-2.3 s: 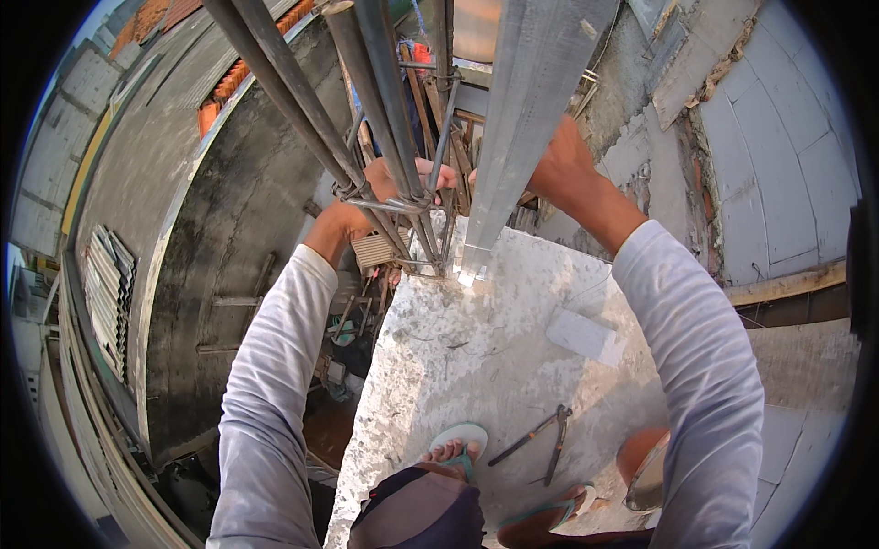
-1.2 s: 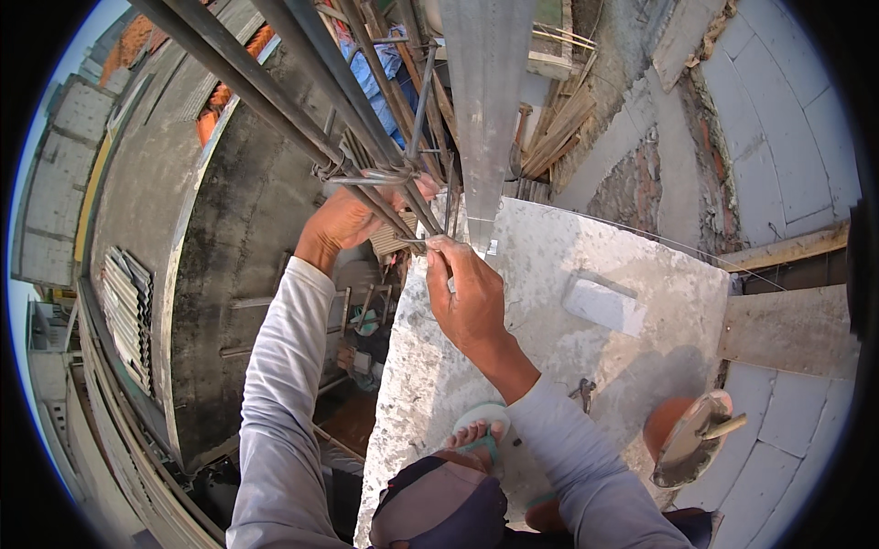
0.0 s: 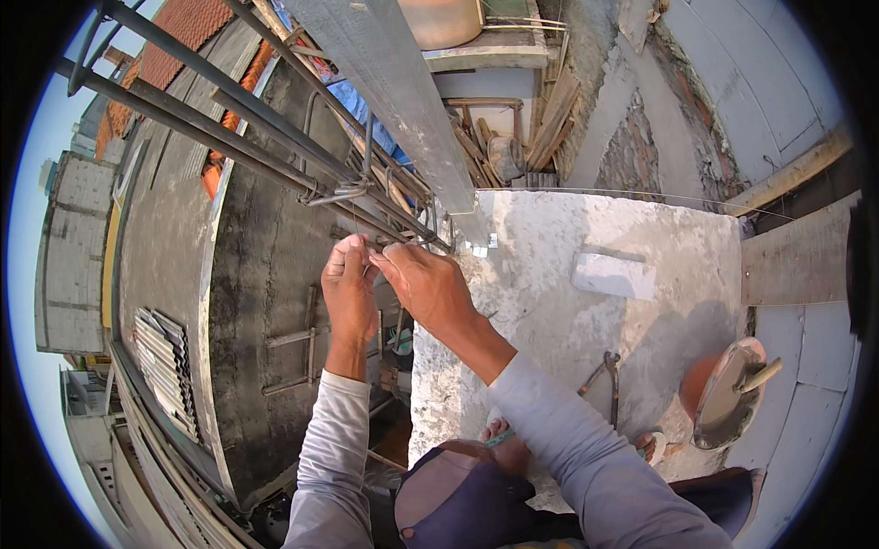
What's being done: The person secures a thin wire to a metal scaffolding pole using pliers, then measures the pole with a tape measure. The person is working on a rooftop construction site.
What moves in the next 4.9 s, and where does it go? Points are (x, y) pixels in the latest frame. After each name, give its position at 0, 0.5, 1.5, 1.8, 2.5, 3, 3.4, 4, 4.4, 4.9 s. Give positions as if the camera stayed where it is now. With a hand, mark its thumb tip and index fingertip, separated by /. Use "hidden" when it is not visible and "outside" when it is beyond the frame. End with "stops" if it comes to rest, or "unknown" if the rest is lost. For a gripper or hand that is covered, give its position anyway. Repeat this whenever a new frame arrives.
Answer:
white lightweight concrete block: (614, 274) (614, 274) (614, 274) (614, 274) (614, 274) (614, 274) (614, 274) (586, 297) (538, 352) (559, 356)
short thin tie wire: (365, 242) (420, 221) hidden hidden (397, 188) (404, 200) (394, 225) (395, 225) (392, 227) (396, 218)
left hand: (354, 237)/(370, 238) (409, 223)/(400, 216) (407, 234)/(396, 222) (407, 232)/(396, 220) (404, 232)/(395, 220) (402, 244)/(393, 231) (390, 252)/(382, 236) (405, 248)/(400, 237) (397, 247)/(384, 237) (398, 229)/(380, 223)
right hand: (387, 260)/(392, 247) (436, 214)/(430, 209) (397, 238)/(406, 199) (386, 235)/(397, 200) (391, 235)/(403, 204) (391, 245)/(400, 230) (456, 276)/(465, 236) (597, 328)/(594, 279) (540, 383)/(547, 338) (557, 368)/(561, 336)

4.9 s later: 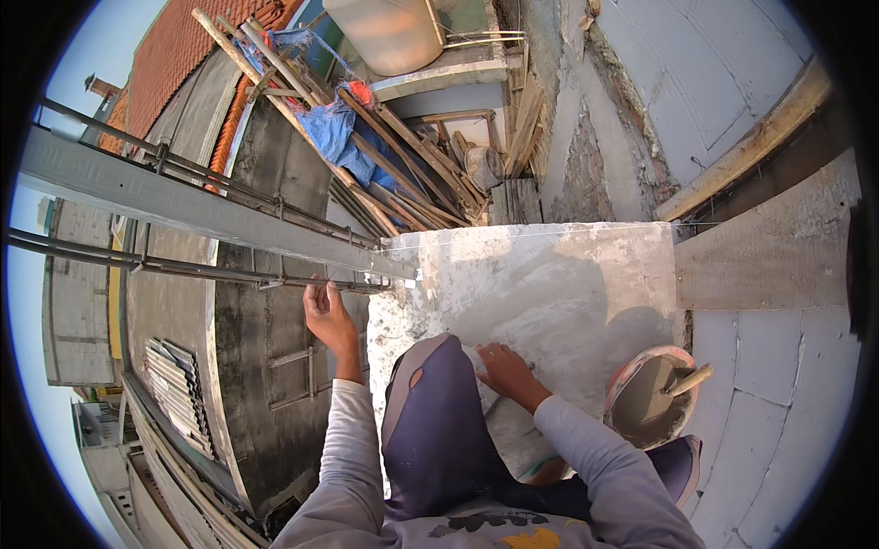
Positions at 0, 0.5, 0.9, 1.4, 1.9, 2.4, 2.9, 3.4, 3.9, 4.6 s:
left hand: (328, 284)/(318, 279) (381, 329)/(382, 323) (425, 371)/(424, 362) (417, 493)/(413, 473) outside/(359, 543) outside/(300, 524) outside outside unknown
right hand: (478, 375)/(480, 349) (573, 372)/(581, 347) (683, 542)/(689, 531) outside outside (595, 542)/(603, 519) outside/(603, 532) outside/(618, 546) outside outside

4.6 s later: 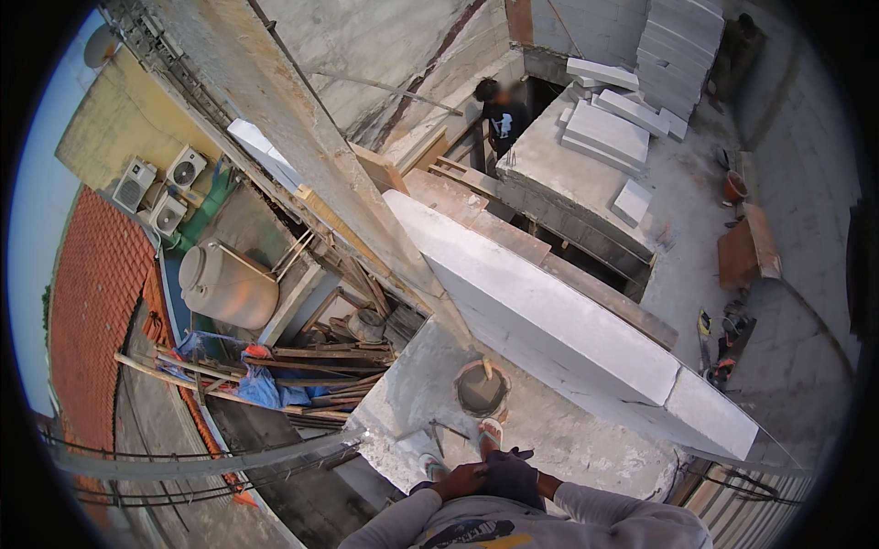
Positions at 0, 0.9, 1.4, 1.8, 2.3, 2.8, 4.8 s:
red and black tape measure with yellow blade: hidden (479, 440) (462, 457) (459, 460) (517, 457) (575, 450) (427, 404)
left hand: (484, 480)/(487, 471) (460, 441)/(468, 440) (445, 461)/(446, 452) (442, 466)/(440, 462) (377, 458)/(375, 445) (388, 436)/(388, 431) (370, 420)/(369, 425)
right hand: (504, 485)/(502, 477) (481, 454)/(492, 428) (457, 449)/(460, 447) (460, 477)/(450, 444) (507, 470)/(501, 449) (570, 468)/(563, 446) (401, 412)/(390, 401)

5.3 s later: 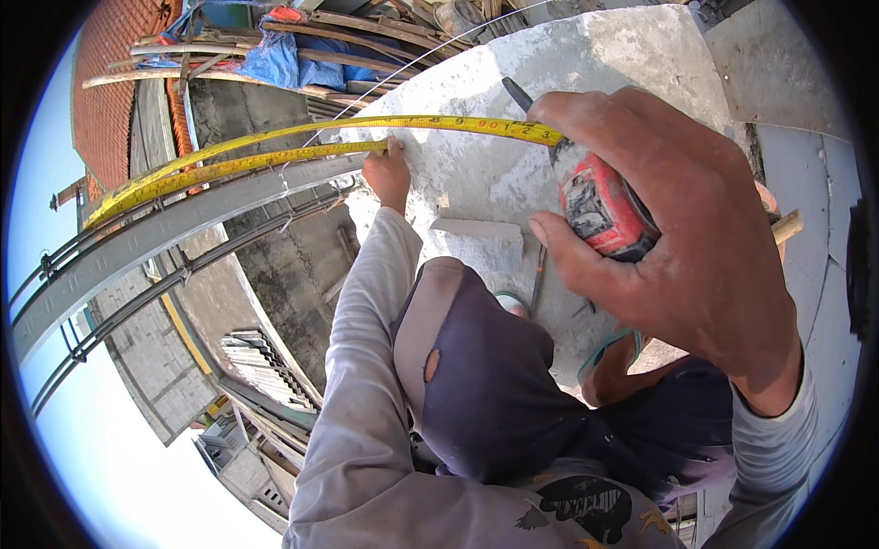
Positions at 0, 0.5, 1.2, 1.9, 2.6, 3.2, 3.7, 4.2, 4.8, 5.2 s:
left hand: (395, 139)/(391, 154) (396, 138)/(391, 154) (399, 145)/(394, 144) (392, 141)/(388, 148) (389, 143)/(387, 151) (390, 143)/(388, 153) (387, 143)/(386, 151) (380, 141)/(385, 150) (371, 140)/(379, 142) (366, 143)/(369, 135)
right hand: (579, 219)/(561, 120) (592, 219)/(572, 122) (596, 224)/(583, 126) (598, 230)/(584, 128) (597, 230)/(580, 128) (599, 228)/(582, 126) (601, 230)/(584, 130) (604, 231)/(585, 127) (598, 225)/(580, 117) (583, 219)/(565, 105)

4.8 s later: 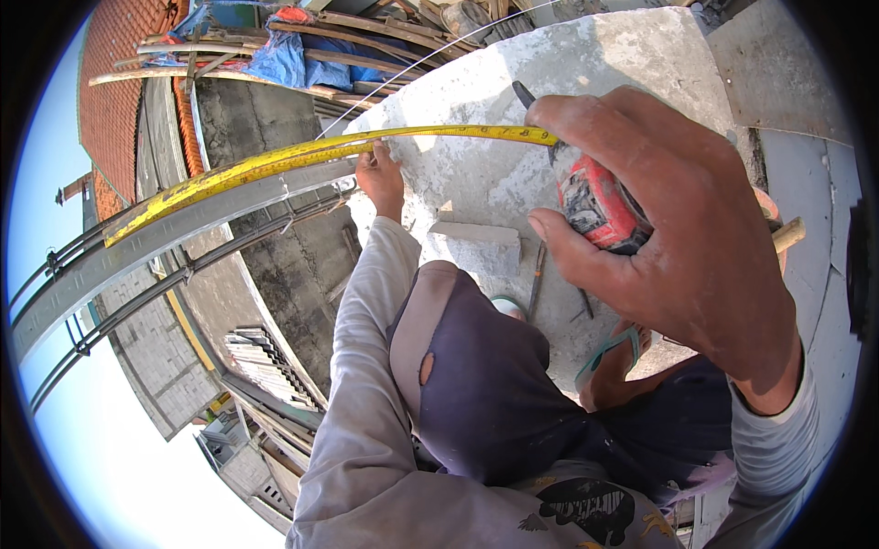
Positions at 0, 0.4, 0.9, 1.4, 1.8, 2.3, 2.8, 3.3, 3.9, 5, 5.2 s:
red and black tape measure with yellow blade: (600, 203) (600, 200) (599, 200) (562, 221) (580, 216) (597, 203) (619, 195) (616, 198) (616, 197) (620, 195) (627, 192)
right hand: (574, 219)/(553, 122) (558, 213)/(536, 112) (558, 213)/(537, 113) (551, 233)/(540, 130) (546, 232)/(549, 148) (552, 233)/(542, 135) (560, 227)/(543, 133) (567, 227)/(548, 134) (569, 223)/(554, 134) (575, 224)/(560, 134) unknown

